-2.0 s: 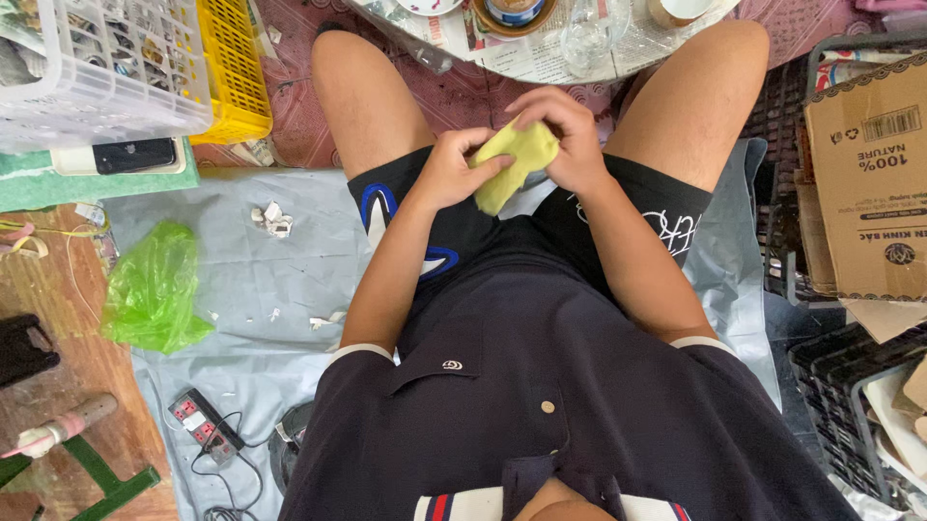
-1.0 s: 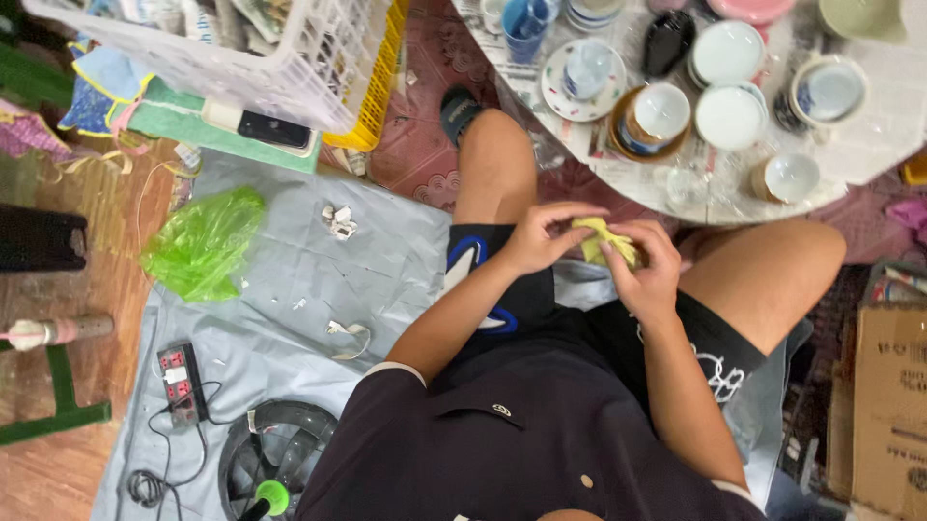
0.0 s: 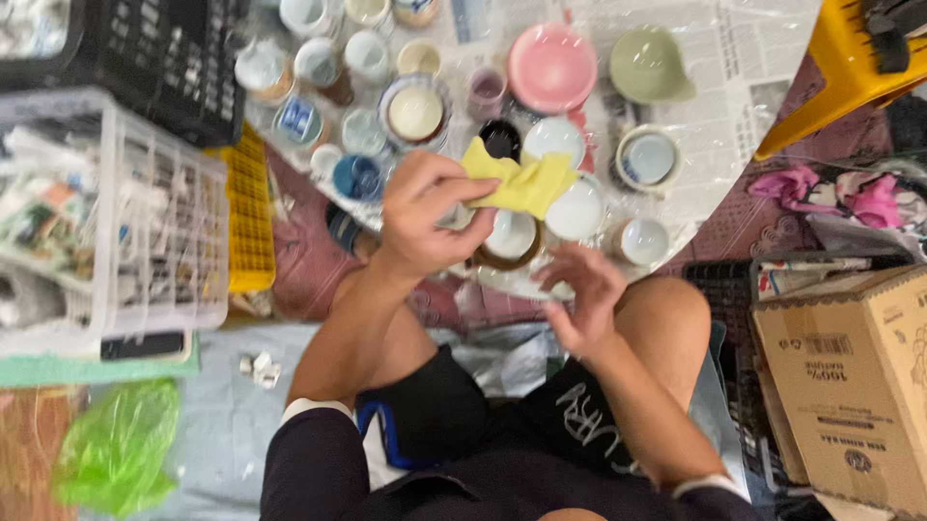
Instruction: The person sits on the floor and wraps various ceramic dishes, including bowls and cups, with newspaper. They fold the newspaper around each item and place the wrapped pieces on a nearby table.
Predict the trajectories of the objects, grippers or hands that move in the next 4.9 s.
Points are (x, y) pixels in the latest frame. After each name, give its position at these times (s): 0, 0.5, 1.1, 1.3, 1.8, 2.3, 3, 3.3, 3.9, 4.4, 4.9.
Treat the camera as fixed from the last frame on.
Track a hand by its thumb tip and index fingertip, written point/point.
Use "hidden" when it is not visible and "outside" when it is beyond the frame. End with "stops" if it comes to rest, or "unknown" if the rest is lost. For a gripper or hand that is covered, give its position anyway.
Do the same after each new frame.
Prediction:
newspaper sheet with colorful pictures: (43, 232) (43, 232) (43, 232) (43, 232) (43, 232) outside (320, 373) (494, 384) (539, 336) (516, 326) (433, 300)
left hand: (492, 198)/(489, 177) outside (419, 301)/(430, 281) (349, 407)/(353, 383) (9, 303)/outside (35, 229)/(4, 223) (280, 382)/(235, 346) (467, 367)/(466, 317) (476, 330)/(488, 287) (460, 295)/(456, 264) (457, 284)/(476, 268)
right hand: (543, 298)/(593, 255) (563, 293)/(586, 237) (495, 314)/(491, 281) (421, 368)/(395, 339) (310, 500)/(256, 485) (333, 457)/(295, 428) (429, 412)/(430, 325) (528, 388)/(533, 359) (584, 305)/(579, 302) (611, 334)/(594, 290) (446, 468)/(464, 357)

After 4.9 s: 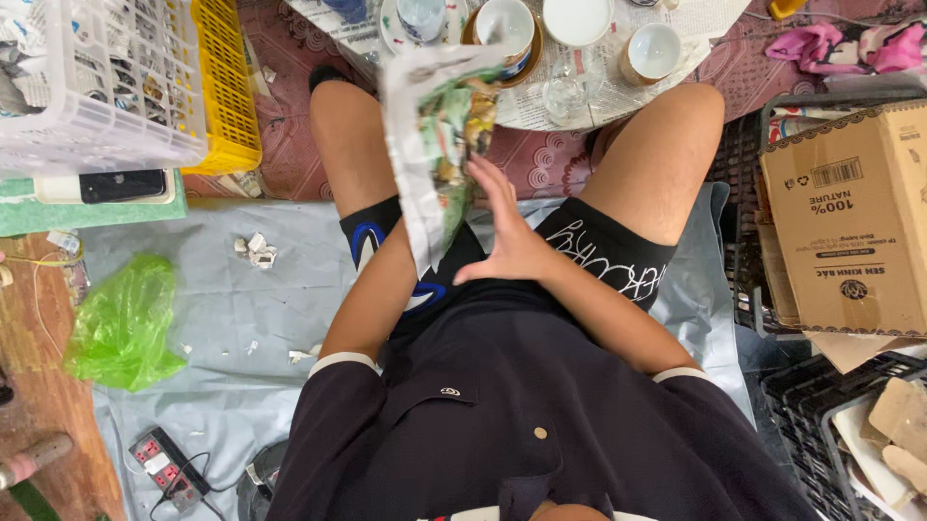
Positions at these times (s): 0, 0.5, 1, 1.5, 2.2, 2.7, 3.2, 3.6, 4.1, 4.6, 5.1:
newspaper sheet with colorful pictures: (439, 137) (477, 135) (415, 140) (394, 167) (422, 189) (435, 144) (414, 153) (406, 180) (407, 207) (366, 197) (353, 208)
shallow pink bowl: outside outside outside outside outside outside outside outside (465, 90) (421, 188) (402, 195)
left hand: (460, 141)/(479, 129) (483, 162)/(492, 141) (439, 199)/(440, 188) (275, 185)/(227, 169) (510, 179)/(505, 121) (523, 164)/(537, 120) (516, 158)/(526, 127) (502, 187)/(518, 151) (504, 228)/(505, 207) (419, 269)/(417, 242) (272, 196)/(263, 189)
right hand: (459, 282)/(474, 168) (468, 223)/(505, 157) (511, 183)/(491, 145) (527, 120)/(524, 108) outside outside outside outside (521, 107)/(526, 69) (467, 189)/(457, 161) (448, 192)/(444, 159)

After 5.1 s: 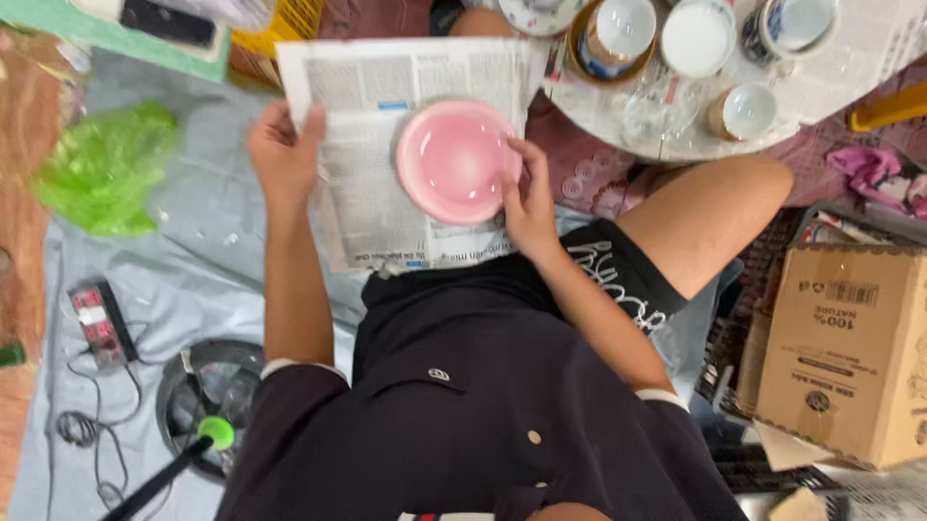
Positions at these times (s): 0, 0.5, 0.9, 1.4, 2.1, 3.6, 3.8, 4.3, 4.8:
newspaper sheet with colorful pictures: (398, 152) (457, 146) (465, 134) (499, 147) (448, 185) (459, 187) (463, 191) (454, 190) (446, 187)
left hand: (321, 108)/(313, 95) (428, 208)/(429, 197) (455, 216)/(446, 170) (467, 225)/(453, 182) (394, 166)/(387, 127) (461, 188)/(457, 149) (469, 190)/(468, 151) (446, 209)/(462, 169) (439, 199)/(431, 162)
right hand: (505, 176)/(514, 141) (491, 177)/(504, 142) (517, 134)/(521, 118) (553, 110)/(552, 105) (441, 243)/(436, 188) (481, 233)/(492, 203) (478, 252)/(479, 198) (465, 251)/(461, 189) (448, 189)/(441, 152)

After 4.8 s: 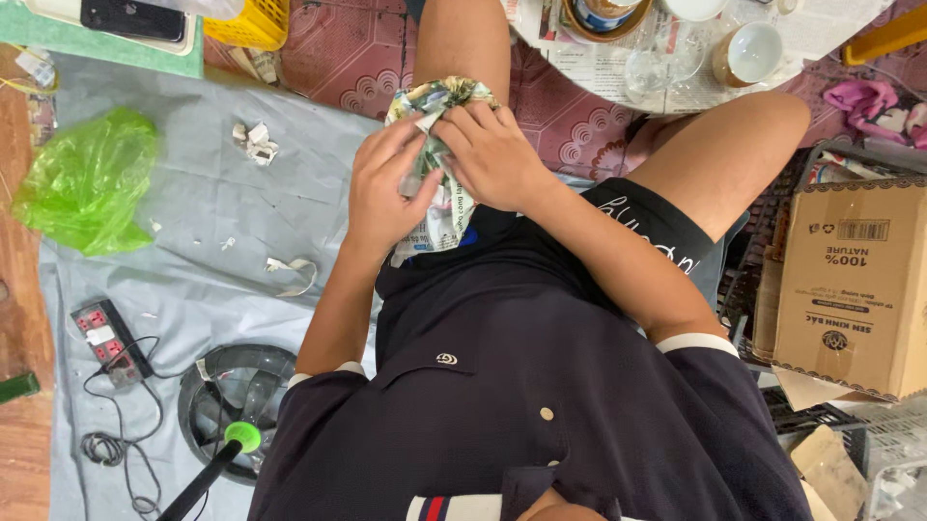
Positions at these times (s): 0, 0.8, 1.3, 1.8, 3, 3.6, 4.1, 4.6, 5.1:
newspaper sheet with colorful pictures: (442, 159) (442, 150) (442, 143) (455, 149) (454, 141) (453, 137) (455, 134) (458, 123) outside
left hand: (436, 173)/(424, 135) (459, 168)/(453, 174) (462, 190)/(464, 160) (462, 245)/(468, 192) (457, 196)/(458, 189) (439, 197)/(456, 179) (437, 169)/(455, 156) (438, 172)/(456, 147) (605, 55)/outside
right hand: (444, 162)/(432, 123) (446, 170)/(420, 115) (466, 169)/(434, 121) (464, 187)/(436, 135) (467, 219)/(443, 153) (485, 193)/(460, 164) (485, 190)/(466, 159) (494, 159)/(479, 146) (669, 72)/(726, 31)

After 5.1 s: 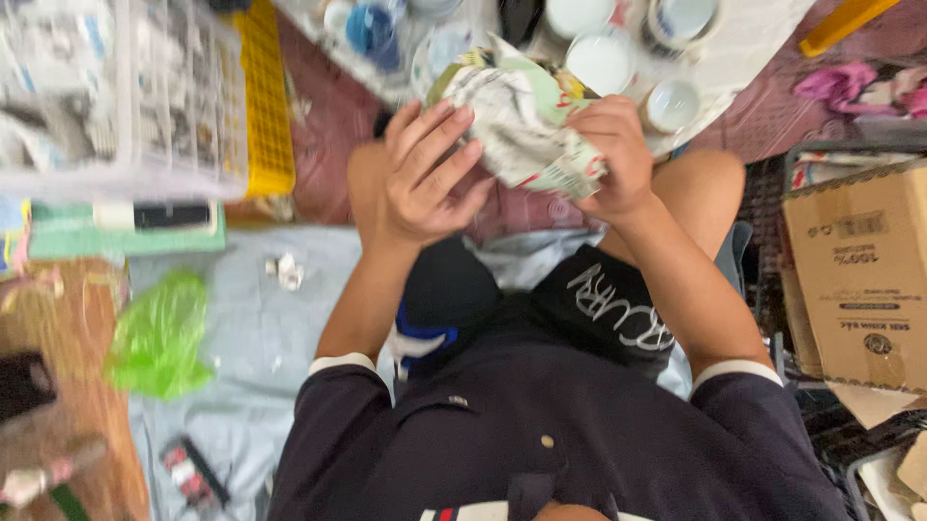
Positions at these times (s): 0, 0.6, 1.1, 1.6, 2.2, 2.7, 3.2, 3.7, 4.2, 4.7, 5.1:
newspaper sheet with colorful pictures: (521, 119) outside outside outside outside outside outside outside hidden hidden hidden
newspaper sheet with blue headline: hidden hidden hidden hidden hidden (29, 62) (89, 58) (136, 71) (514, 193) (548, 184) (576, 180)
left hand: (487, 173)/(477, 142) (592, 56)/outside (606, 56)/outside (601, 78)/(636, 14) (501, 103)/(512, 79) (101, 91)/(86, 71) (106, 82)/(95, 93) (139, 107)/(141, 114) (501, 186)/(497, 146) (534, 184)/(509, 139) (539, 193)/(537, 168)
right hand: (550, 167)/(573, 133) outside outside outside outside (354, 321)/(334, 293) (349, 303)/(330, 282) (372, 264)/(360, 241) (548, 226)/(546, 199) (554, 200)/(558, 189) (605, 178)/(587, 182)

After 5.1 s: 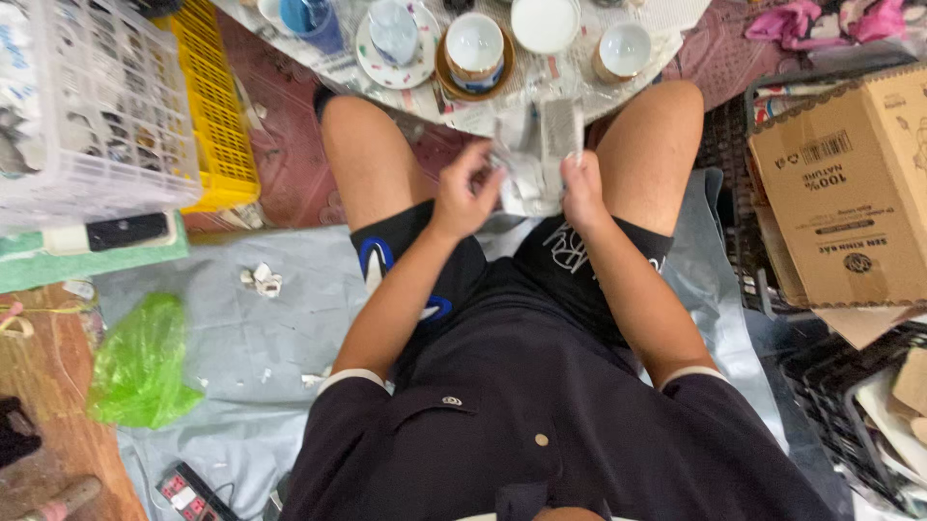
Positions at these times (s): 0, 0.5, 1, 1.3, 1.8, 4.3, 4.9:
newspaper sheet with blue headline: (539, 156) (504, 197) (526, 184) (524, 177) (470, 156) (391, 197) (399, 206)
brown teacup with white interior: (474, 43) (474, 43) (474, 43) (474, 43) (474, 43) (482, 105) (402, 207)
left hand: (502, 173)/(498, 148) (417, 188)/(429, 168) (514, 222)/(528, 175) (516, 238)/(519, 168) (409, 169)/(404, 143) (458, 215)/(450, 184) (388, 258)/(372, 246)
right hand: (569, 151)/(552, 158) (585, 136)/(541, 145) (571, 157)/(530, 137) (548, 190)/(531, 140) (534, 157)/(560, 141) (473, 128)/(487, 68) (406, 240)/(377, 174)

